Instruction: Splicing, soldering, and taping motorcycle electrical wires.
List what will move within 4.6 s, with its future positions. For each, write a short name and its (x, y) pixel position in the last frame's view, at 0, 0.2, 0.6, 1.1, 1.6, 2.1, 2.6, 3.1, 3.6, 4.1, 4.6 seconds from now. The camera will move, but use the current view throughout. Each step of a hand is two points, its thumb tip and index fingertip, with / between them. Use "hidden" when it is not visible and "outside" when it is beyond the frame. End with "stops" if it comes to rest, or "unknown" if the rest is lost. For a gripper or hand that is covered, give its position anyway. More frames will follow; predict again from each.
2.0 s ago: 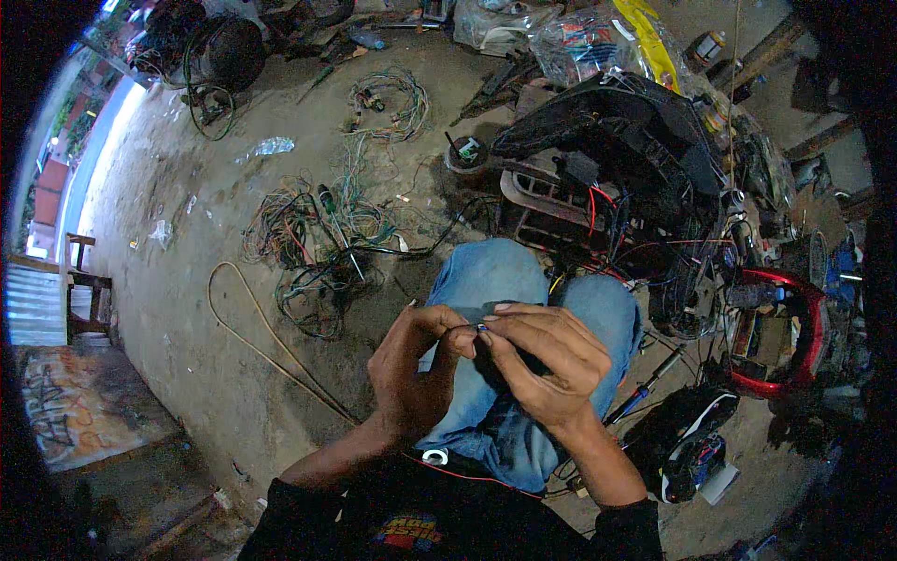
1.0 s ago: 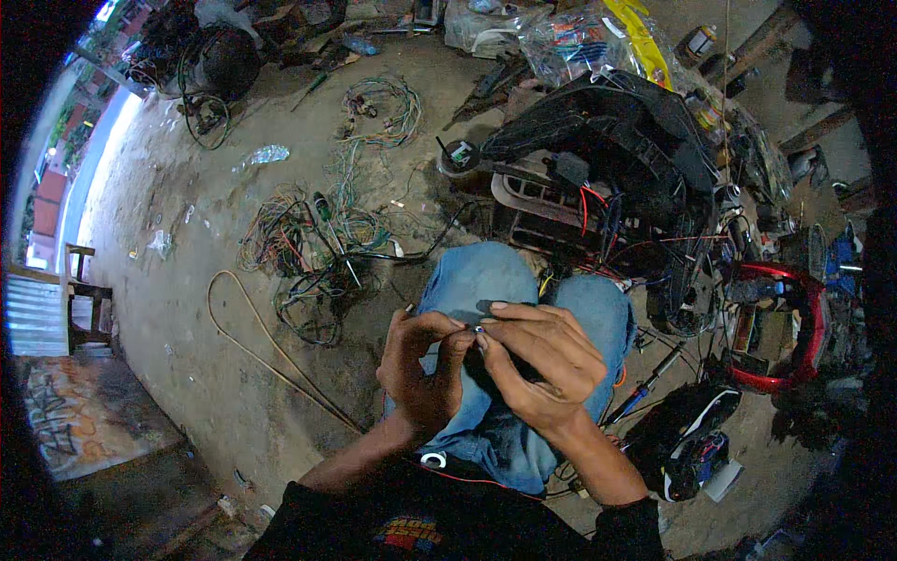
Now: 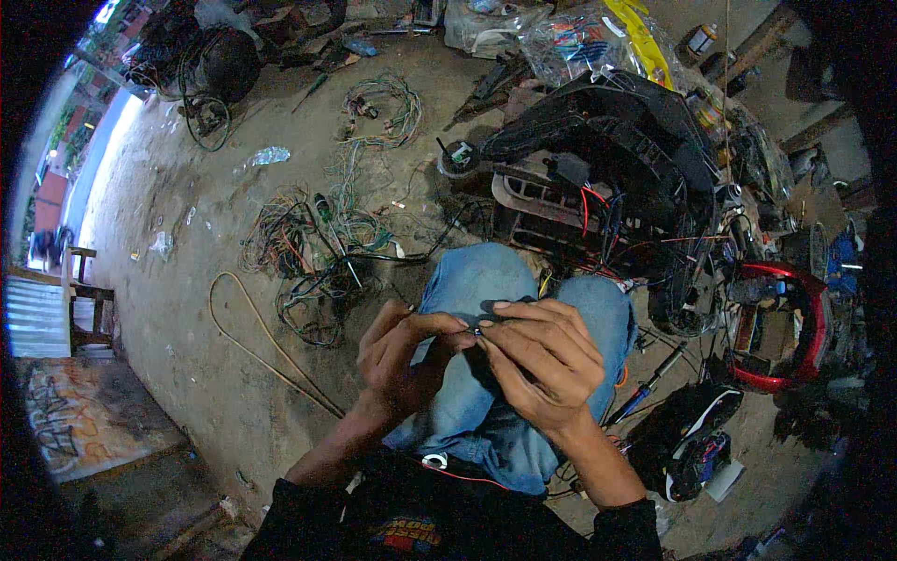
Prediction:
left hand: (465, 332)/(452, 326) (466, 337)/(456, 326) (461, 335)/(458, 326) (466, 334)/(455, 325) (471, 329)/(465, 319) (475, 330)/(462, 321) (478, 327)/(464, 321) (464, 326)/(464, 322) (465, 321)/(460, 310) (462, 339)/(462, 324) (454, 350)/(456, 336)
right hand: (486, 342)/(490, 329) (488, 339)/(495, 324) (489, 337)/(494, 323) (493, 335)/(500, 323) (495, 332)/(505, 321) (496, 332)/(504, 321) (497, 332)/(502, 319) (495, 334)/(505, 320) (497, 331)/(507, 318) (493, 339)/(503, 332) (485, 354)/(497, 344)

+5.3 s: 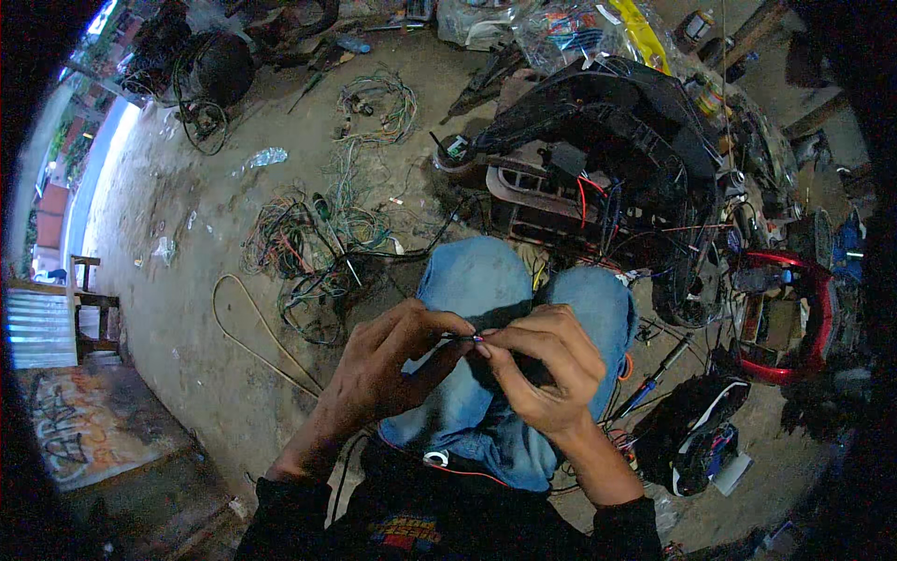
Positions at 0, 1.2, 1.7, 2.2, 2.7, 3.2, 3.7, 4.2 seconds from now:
red and blue electrical wires: (474, 338) (468, 328) (461, 340) (462, 331) (453, 347) (451, 343) (458, 346) (459, 348)
left hand: (456, 345)/(458, 325) (449, 341)/(454, 324) (445, 356)/(450, 338) (445, 350)/(447, 333) (434, 356)/(440, 339) (426, 352)/(426, 337) (434, 352)/(437, 338) (438, 356)/(448, 337)
right hand: (486, 344)/(497, 337) (480, 338)/(484, 324) (474, 346)/(471, 333) (474, 343)/(472, 328) (470, 354)/(464, 336) (467, 356)/(466, 334) (474, 356)/(472, 340) (473, 357)/(473, 342)

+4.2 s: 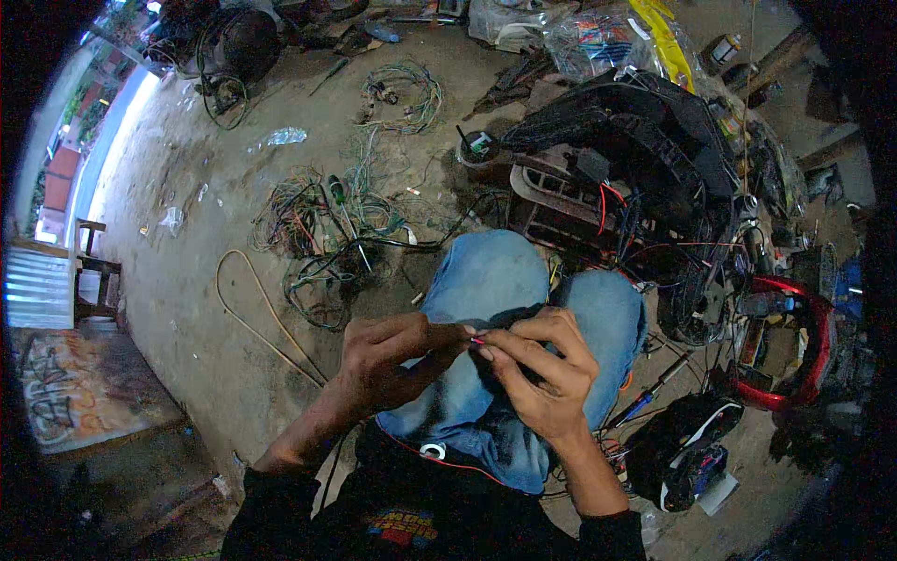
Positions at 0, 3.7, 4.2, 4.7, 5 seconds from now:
red and blue electrical wires: (475, 339) hidden (376, 323) (381, 318) (538, 370)
right hand: (488, 350)/(491, 335) (709, 332)/(713, 335) (605, 339)/(620, 321) (657, 341)/(665, 322) (756, 363)/(767, 360)

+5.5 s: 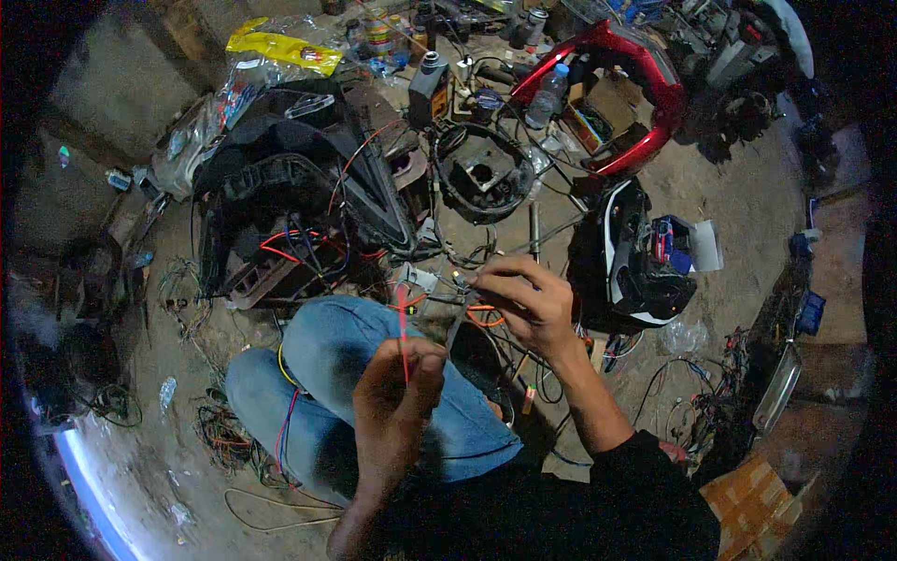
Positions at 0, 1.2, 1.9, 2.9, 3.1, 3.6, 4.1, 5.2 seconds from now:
red and blue electrical wires: (404, 344) (334, 334) (337, 331) (340, 338) (340, 336) (343, 314) (341, 356) (357, 371)
orange-handled scissors: (478, 314) (480, 300) (530, 373) (429, 387) (429, 384) (443, 366) (513, 367) (430, 385)
long black heat-shrink tube: (460, 311) (424, 294) (423, 294) (430, 287) (431, 285) hidden hidden hidden
short black heat-shrink sleeve: hidden hidden hidden hidden hidden (357, 321) (365, 370) (404, 347)
left hand: (433, 362)/(428, 346) (352, 355)/(353, 347) (359, 354)/(351, 344) (359, 357)/(350, 345) (361, 354)/(351, 343) (360, 342)/(349, 330) (360, 382)/(352, 364) (360, 386)/(357, 377)
right hand: (492, 295)/(482, 277) (498, 304)/(495, 278) (509, 379)/(520, 335) (412, 402)/(419, 396) (410, 401)/(424, 397) (417, 383)/(432, 369) (509, 358)/(517, 334) (408, 353)/(408, 335)

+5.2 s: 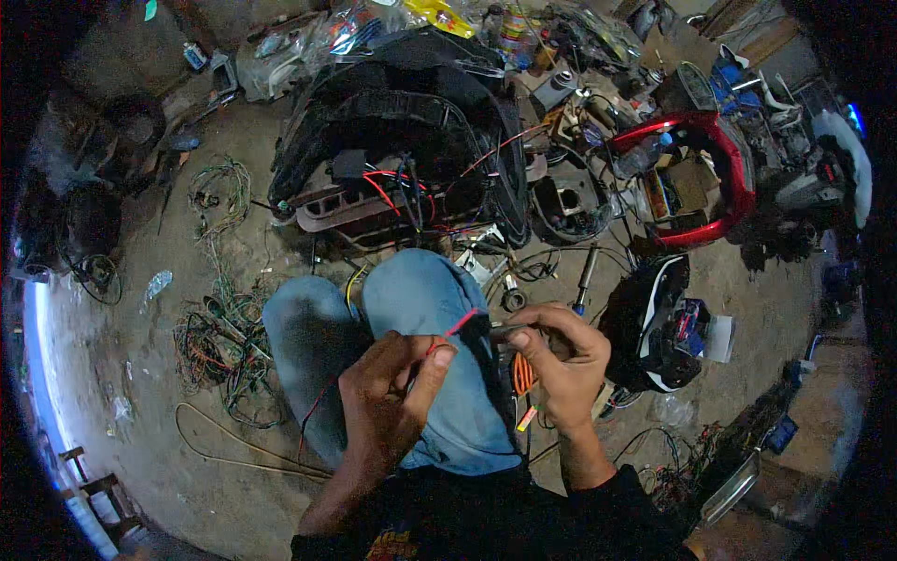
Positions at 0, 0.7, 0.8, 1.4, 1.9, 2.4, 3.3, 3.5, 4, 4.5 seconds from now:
red and blue electrical wires: (443, 338) (473, 351) (472, 352) (544, 413) (401, 511) (363, 466) (334, 424) (332, 421) (318, 430) (322, 416)
short black heat-shrink sleeve: (506, 330) (527, 326) (526, 327) (547, 395) (453, 448) (380, 479) (334, 427) (331, 426) (316, 434) (316, 422)
left hand: (442, 354)/(439, 344) (460, 366)/(460, 342) (461, 365)/(460, 341) (530, 444)/(529, 397) (305, 515)/(302, 502) (382, 507)/(387, 491) (341, 452)/(349, 447) (331, 454)/(327, 446) (328, 448)/(310, 435) (327, 438)/(310, 420)
right hand: (509, 336)/(513, 319) (531, 333)/(538, 313) (532, 338)/(539, 317) (541, 426)/(552, 400) (657, 368)/(665, 357) (417, 513)/(406, 478) (401, 479)/(390, 454) (370, 446)/(338, 430) (330, 426)/(315, 418) (336, 414)/(319, 402)

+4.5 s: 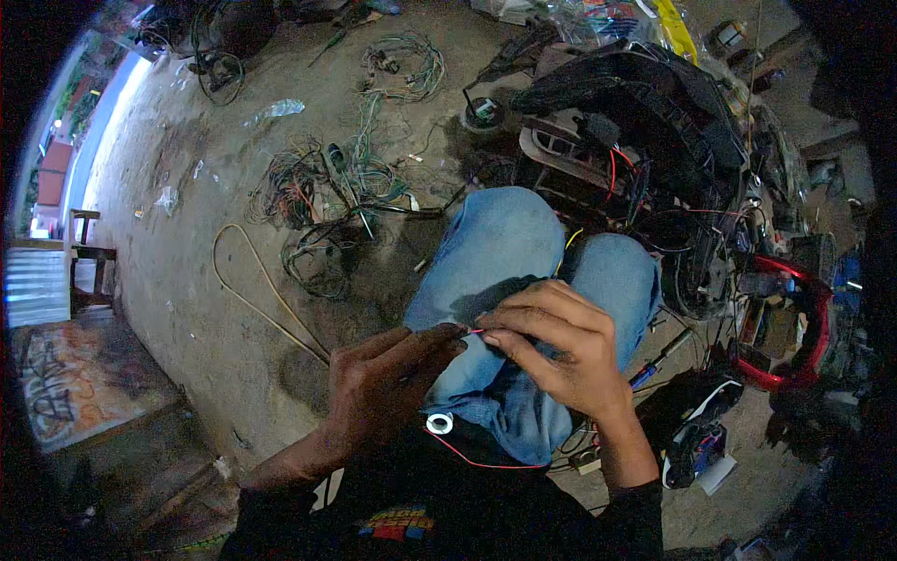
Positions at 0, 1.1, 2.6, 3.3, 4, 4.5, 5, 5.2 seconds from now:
red and blue electrical wires: (472, 331) (472, 328) (473, 278) (487, 338) (483, 335) (483, 334) (490, 326) (481, 329)
blue-handled soldering iron: (652, 367) (652, 367) (648, 369) (566, 464) (513, 426) (520, 419) (528, 417) (523, 425)
short black heat-shrink sleeve: (461, 334) (472, 329) (447, 276) (462, 349) (457, 350) (451, 350) stops
left hand: (451, 354)/(448, 328) (447, 348)/(456, 317) (401, 295)/(412, 278) (425, 376)/(420, 365) (420, 372)/(411, 371) (414, 375)/(403, 372) (407, 369)/(398, 368) (406, 370)/(399, 367)
right hand: (496, 339)/(493, 318) (494, 334)/(495, 316) (625, 380)/(639, 387) (556, 476)/(574, 454) (516, 456)/(526, 436) stops

